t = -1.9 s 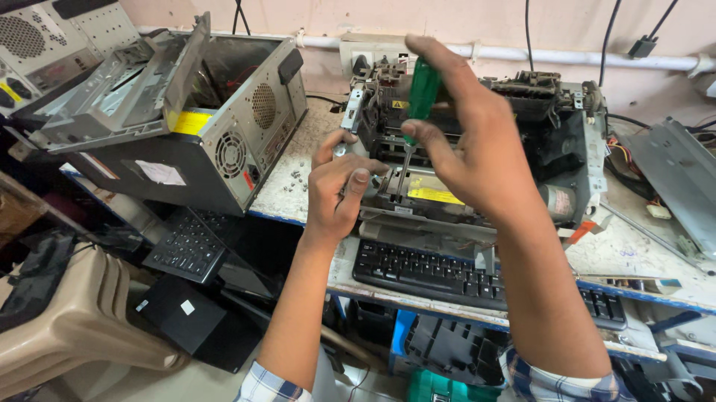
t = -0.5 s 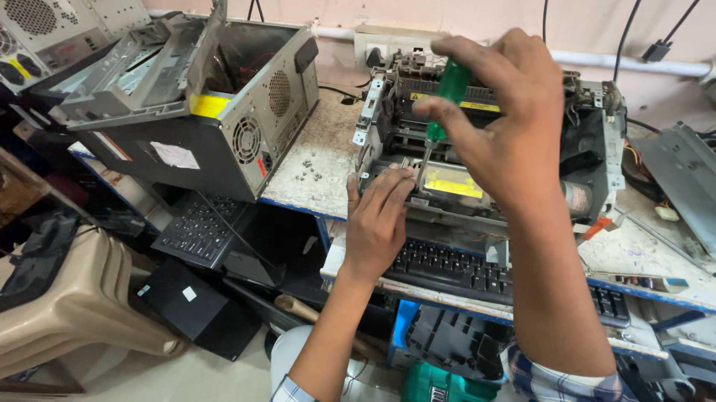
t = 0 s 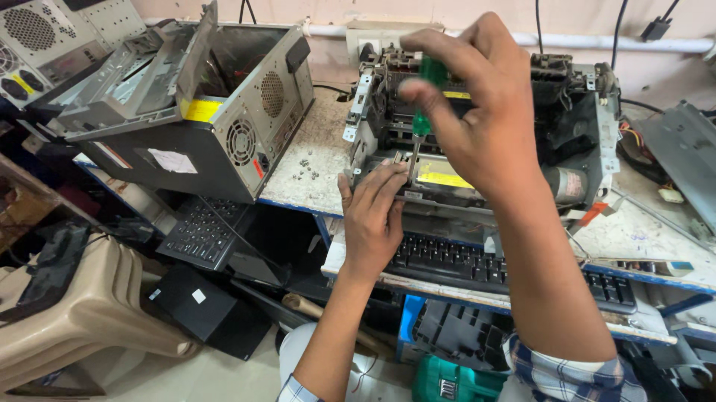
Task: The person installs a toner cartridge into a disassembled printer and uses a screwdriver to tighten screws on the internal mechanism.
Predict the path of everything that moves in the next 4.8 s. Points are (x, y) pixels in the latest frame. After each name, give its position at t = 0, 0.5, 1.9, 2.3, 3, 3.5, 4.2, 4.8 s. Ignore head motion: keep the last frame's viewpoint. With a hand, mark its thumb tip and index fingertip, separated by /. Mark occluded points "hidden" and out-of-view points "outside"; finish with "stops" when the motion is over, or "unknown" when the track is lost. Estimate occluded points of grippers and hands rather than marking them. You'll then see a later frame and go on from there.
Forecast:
green-handled screwdriver: (424, 114) (427, 115) (435, 108) (436, 109) (445, 106) (441, 112) (430, 123) (433, 111)
left hand: (395, 201)/(406, 176) (397, 200)/(393, 165) (397, 202)/(395, 174) (407, 205)/(396, 173) (409, 197)/(399, 172) (405, 193)/(404, 177) (402, 195)/(402, 183) (414, 208)/(394, 177)
right hand: (409, 84)/(408, 38) (415, 99)/(420, 41) (433, 92)/(437, 27) (433, 94)/(436, 30) (446, 87)/(461, 28) (440, 95)/(456, 33) (428, 115)/(433, 53) (436, 97)/(442, 41)

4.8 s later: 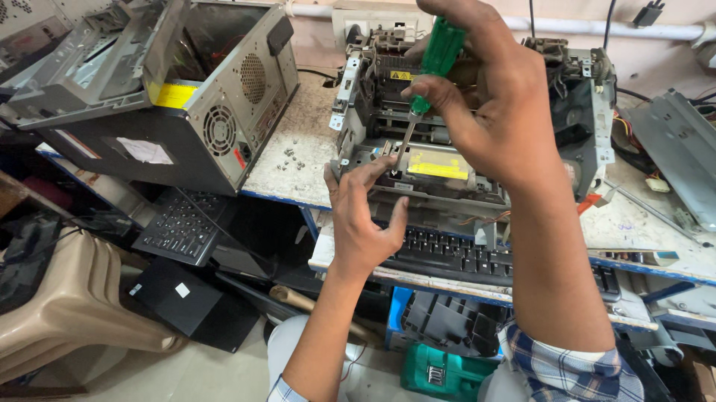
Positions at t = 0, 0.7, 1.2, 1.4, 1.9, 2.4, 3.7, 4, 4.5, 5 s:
green-handled screwdriver: (424, 95) (417, 103) (405, 101) (409, 104) (414, 107) (412, 109) (419, 106) (412, 106) stops
left hand: (403, 199)/(382, 166) (382, 192)/(381, 169) stops
right hand: (427, 80)/(435, 14) (418, 85)/(417, 22) (402, 90)/(402, 20) (409, 92)/(404, 31) (402, 86)/(410, 23) (399, 89)/(411, 27) (399, 82)/(401, 22) (398, 88)/(407, 23) (381, 89)/(387, 31) (398, 88)/(408, 27)

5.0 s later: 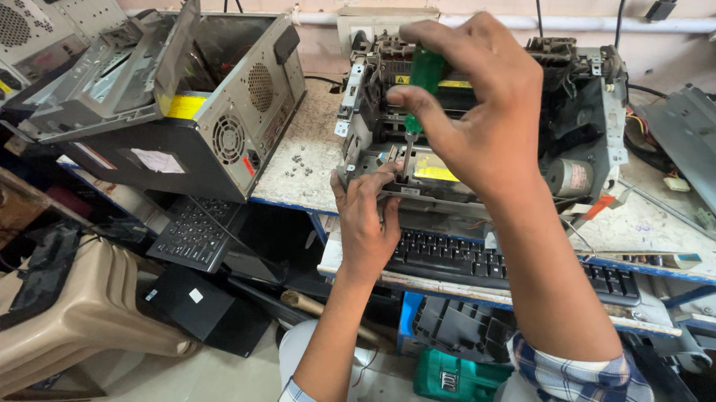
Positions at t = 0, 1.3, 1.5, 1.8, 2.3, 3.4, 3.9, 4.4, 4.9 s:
green-handled screwdriver: (416, 114) (418, 110) (415, 115) (421, 109) (426, 110) (426, 115) (413, 119) (448, 98) (549, 57)
left hand: (393, 197)/(389, 176) (392, 198)/(390, 176) (393, 196)/(392, 176) (394, 196)/(389, 176) (395, 196)/(390, 175) (395, 198)/(390, 177) (395, 196)/(389, 174) (368, 203)/(355, 197) (308, 175)/(301, 171)
right hand: (402, 93)/(411, 33) (409, 93)/(406, 34) (414, 91)/(403, 36) (419, 85)/(417, 31) (413, 86)/(422, 31) (429, 100)/(416, 48) (407, 103)/(400, 44) (454, 69)/(466, 20) (606, 17)/outside

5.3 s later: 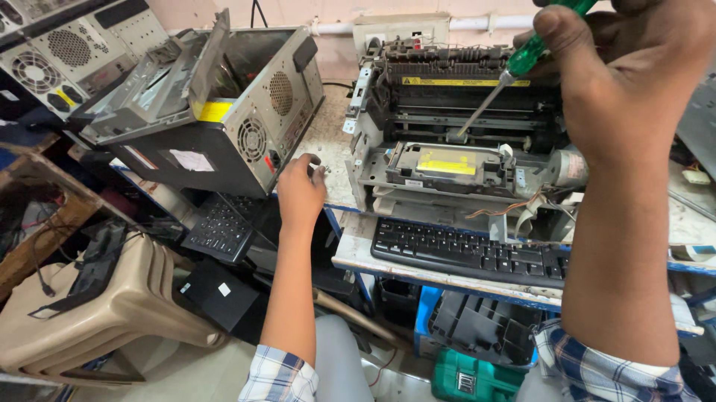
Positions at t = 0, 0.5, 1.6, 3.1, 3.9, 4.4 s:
green-handled screwdriver: (519, 65) (513, 75) (520, 76) (452, 99) (440, 108) (480, 60)
small silver screw: hidden hidden hidden (358, 172) (359, 166) (414, 147)
left hand: (320, 170)/(315, 163) (316, 168)/(320, 162) (328, 180)/(319, 175) (362, 174)/(359, 162) (356, 171)/(364, 160) (391, 157)/(390, 140)
right hand: (561, 42)/(579, 14) (548, 58)/(565, 23) (556, 52)/(576, 18) (488, 78)/(535, 14) (466, 103)/(527, 25) (485, 56)/outside

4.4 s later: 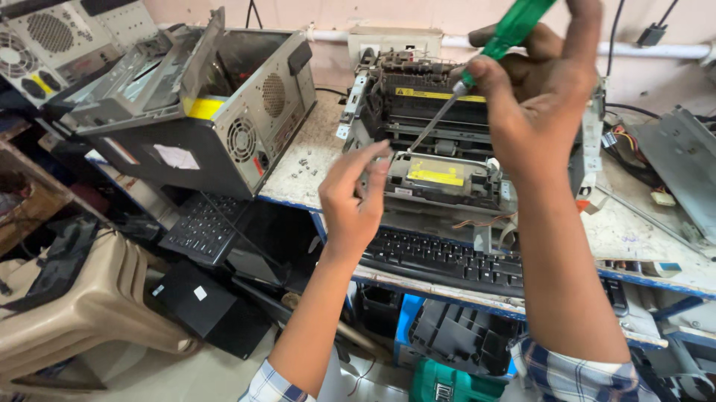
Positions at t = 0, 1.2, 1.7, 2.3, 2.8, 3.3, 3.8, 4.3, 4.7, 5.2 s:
green-handled screwdriver: (474, 71) (426, 71) (422, 75) (421, 81) (415, 86) (408, 94) (403, 99) (411, 97) (419, 94) (420, 98)
left hand: (384, 162)/(384, 146) (357, 163)/(349, 129) stops
right hand: (480, 68)/outside (426, 68)/(446, 7) (420, 78)/(437, 18) (404, 92)/(422, 20) (416, 83)/(412, 17) (400, 73)/(398, 24) (403, 87)/(392, 41) (402, 89)/(405, 37) (420, 72)/(419, 33) (406, 78)/(416, 33)

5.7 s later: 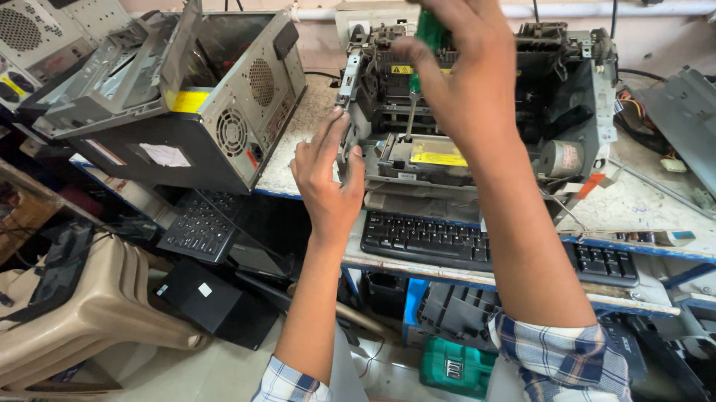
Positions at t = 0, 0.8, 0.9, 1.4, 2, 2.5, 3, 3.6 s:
green-handled screwdriver: (418, 74) (425, 69) (416, 77) (421, 76) (426, 70) (428, 69) (439, 64) (466, 50)
left hand: (355, 152)/(346, 118) (354, 154)/(346, 119) (353, 154)/(345, 119) (355, 155)/(347, 119) (354, 153)/(345, 119) (354, 154)/(346, 119) (356, 154)/(346, 119) (397, 160)/(378, 140)
right hand: (405, 45)/(417, 2) (423, 47)/outside (418, 63)/(409, 7) (409, 54)/(419, 2) (422, 50)/(431, 4) (428, 48)/(433, 5) (442, 32)/(454, 14) (483, 12)/outside

